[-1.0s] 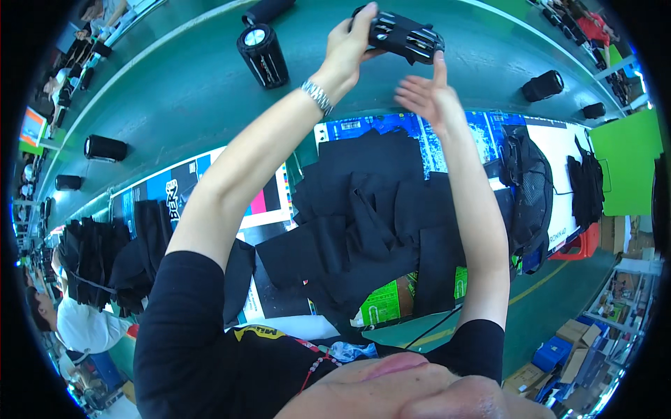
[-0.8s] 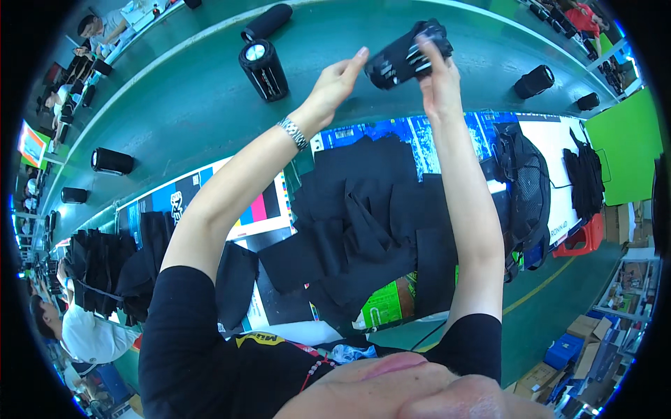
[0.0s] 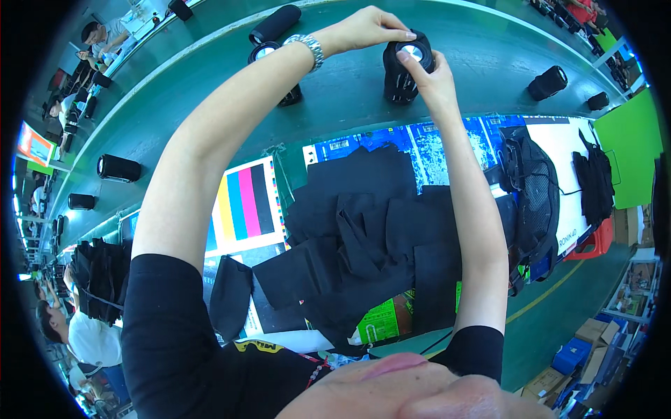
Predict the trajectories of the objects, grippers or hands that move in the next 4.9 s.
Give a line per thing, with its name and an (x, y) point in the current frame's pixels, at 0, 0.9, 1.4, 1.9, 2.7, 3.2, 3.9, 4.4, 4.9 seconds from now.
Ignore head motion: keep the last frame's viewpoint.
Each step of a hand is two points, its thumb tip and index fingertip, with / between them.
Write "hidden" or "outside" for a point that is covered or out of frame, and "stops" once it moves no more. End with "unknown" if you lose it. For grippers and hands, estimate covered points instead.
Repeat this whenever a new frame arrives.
black cylindrical speaker: (405, 69) (431, 67) (452, 75) (445, 66) (484, 77) stops
black fabric sleeve: (231, 296) (231, 296) hidden hidden (223, 308) (231, 239) (343, 140) (417, 36) (365, 44)
left hand: (414, 34)/(409, 34) outside (417, 36)/(443, 53) (426, 56)/(431, 60) (228, 280)/(221, 271) (209, 227)/(222, 223) (310, 100)/(333, 104) (382, 20)/(378, 18) (342, 31)/(343, 30)
right hand: (401, 55)/(422, 51) (501, 41)/(457, 30) (477, 57)/(452, 48) (435, 58)/(466, 57) (487, 67)/(500, 73) (270, 210)/(274, 196) (384, 105)/(371, 99) (429, 19)/(427, 13) (389, 30)/(382, 34)

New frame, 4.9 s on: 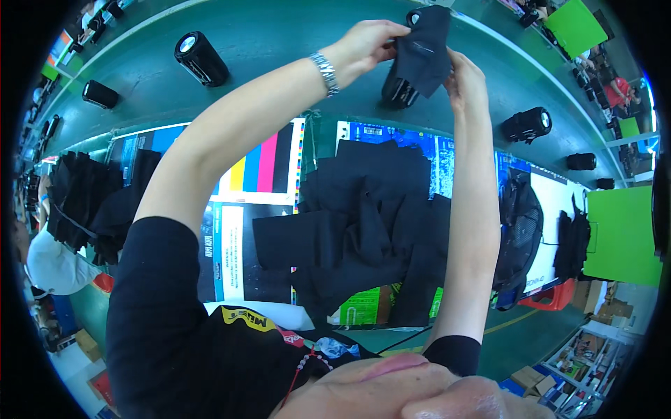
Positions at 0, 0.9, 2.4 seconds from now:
black cylindrical speaker: (401, 84) (417, 89) (412, 72)
black fabric sleeve: (425, 50) (415, 95) (415, 50)
left hand: (408, 30)/(408, 29) (411, 60)/(409, 64) (421, 28)/(420, 27)
right hand: (448, 46)/(439, 47) (438, 89)/(433, 91) (398, 78)/(423, 58)

